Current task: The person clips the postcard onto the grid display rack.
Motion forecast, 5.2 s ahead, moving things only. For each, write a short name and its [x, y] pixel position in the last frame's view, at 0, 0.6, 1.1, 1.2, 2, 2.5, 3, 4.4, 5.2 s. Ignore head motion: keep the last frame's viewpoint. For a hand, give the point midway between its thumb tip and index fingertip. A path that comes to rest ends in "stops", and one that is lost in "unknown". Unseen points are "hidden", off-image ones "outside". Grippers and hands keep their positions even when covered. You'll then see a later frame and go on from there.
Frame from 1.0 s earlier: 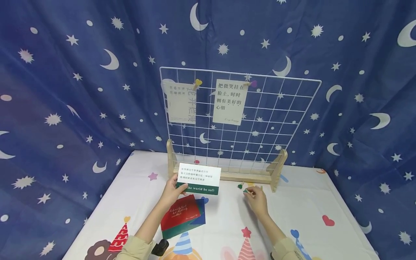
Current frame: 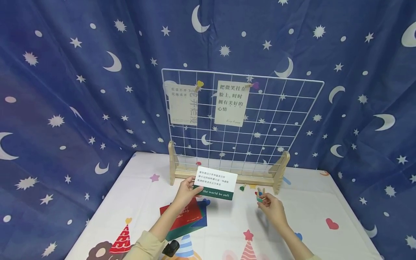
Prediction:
white postcard with green stripe: [215, 183] [218, 178] [225, 173] [228, 171] [241, 154] [251, 149] [254, 133] [266, 114] [272, 109]
wooden clip with teal heart: [260, 200] [266, 207] [272, 199] [272, 198] [282, 181] [291, 167] [293, 157] [302, 108] [308, 94]
left hand: [202, 183] [207, 181] [213, 176] [215, 175] [227, 159] [235, 151] [238, 137] [249, 117] [255, 115]
right hand: [258, 202] [265, 208] [271, 200] [272, 199] [282, 181] [291, 168] [295, 156] [305, 104] [313, 89]

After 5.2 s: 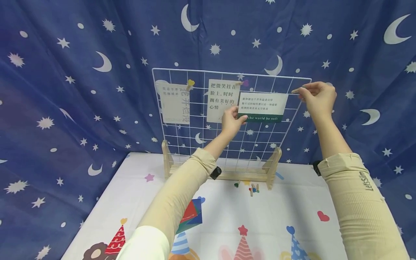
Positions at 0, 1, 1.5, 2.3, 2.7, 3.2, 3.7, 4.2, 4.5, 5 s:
left hand: [246, 113] [250, 110] [250, 109] [250, 112] [251, 113] [247, 115] [244, 117] [247, 120] [245, 121] [239, 125]
right hand: [301, 87] [296, 86] [292, 88] [291, 86] [295, 87] [296, 89] [297, 91] [297, 95] [296, 98] [295, 106]

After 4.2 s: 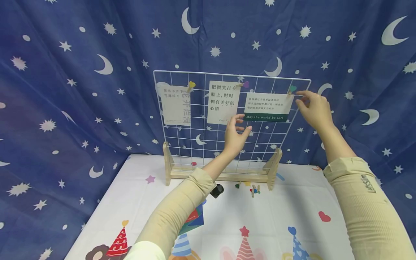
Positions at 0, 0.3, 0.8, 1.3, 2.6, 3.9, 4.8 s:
left hand: [247, 121] [245, 123] [239, 126] [230, 130] [206, 144] [184, 173] [177, 193]
right hand: [296, 96] [295, 99] [294, 107] [289, 113] [284, 137] [272, 174] [264, 187]

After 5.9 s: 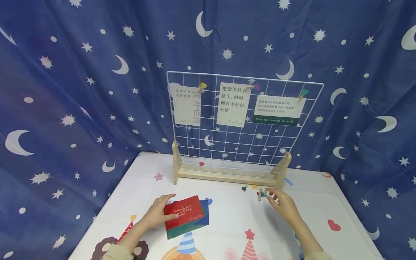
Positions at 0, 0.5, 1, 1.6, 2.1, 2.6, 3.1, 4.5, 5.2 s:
red postcard: [184, 212] [183, 212] [183, 211] [185, 212] [185, 211] [183, 206] [184, 205] [195, 186] [199, 180]
left hand: [177, 205] [172, 209] [171, 214] [172, 214] [173, 213] [171, 207] [173, 204] [182, 187] [184, 178]
right hand: [266, 193] [267, 194] [266, 195] [265, 198] [261, 194] [259, 194] [260, 192] [259, 195] [257, 196]

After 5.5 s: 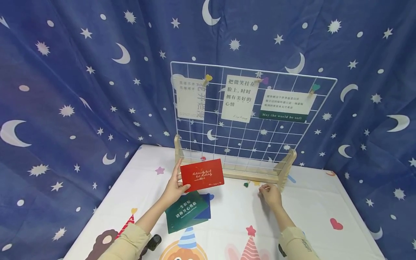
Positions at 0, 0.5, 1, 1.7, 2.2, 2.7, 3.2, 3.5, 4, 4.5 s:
red postcard: [202, 176] [204, 177] [204, 179] [203, 174] [203, 172] [203, 165] [201, 160] [200, 155] [204, 144] [206, 139]
wooden clip with red heart: [261, 192] [264, 191] [264, 191] [260, 189] [255, 189] [252, 183] [249, 177] [245, 175] [244, 157] [239, 147]
left hand: [185, 172] [189, 176] [189, 179] [188, 177] [188, 174] [188, 168] [186, 163] [186, 159] [189, 148] [191, 142]
right hand: [260, 189] [263, 190] [260, 192] [257, 190] [255, 189] [252, 183] [247, 179] [244, 175] [244, 159] [242, 148]

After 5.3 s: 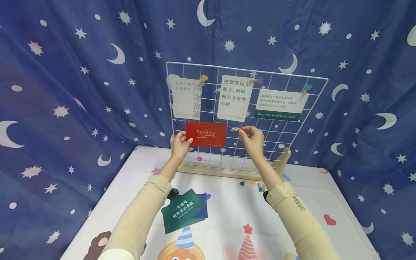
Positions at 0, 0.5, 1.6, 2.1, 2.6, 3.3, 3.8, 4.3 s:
wooden clip with red heart: [237, 129] [235, 125] stops
right hand: [239, 130] [237, 125] [233, 124] [231, 121] [233, 124] [236, 125] [237, 126] [238, 129]

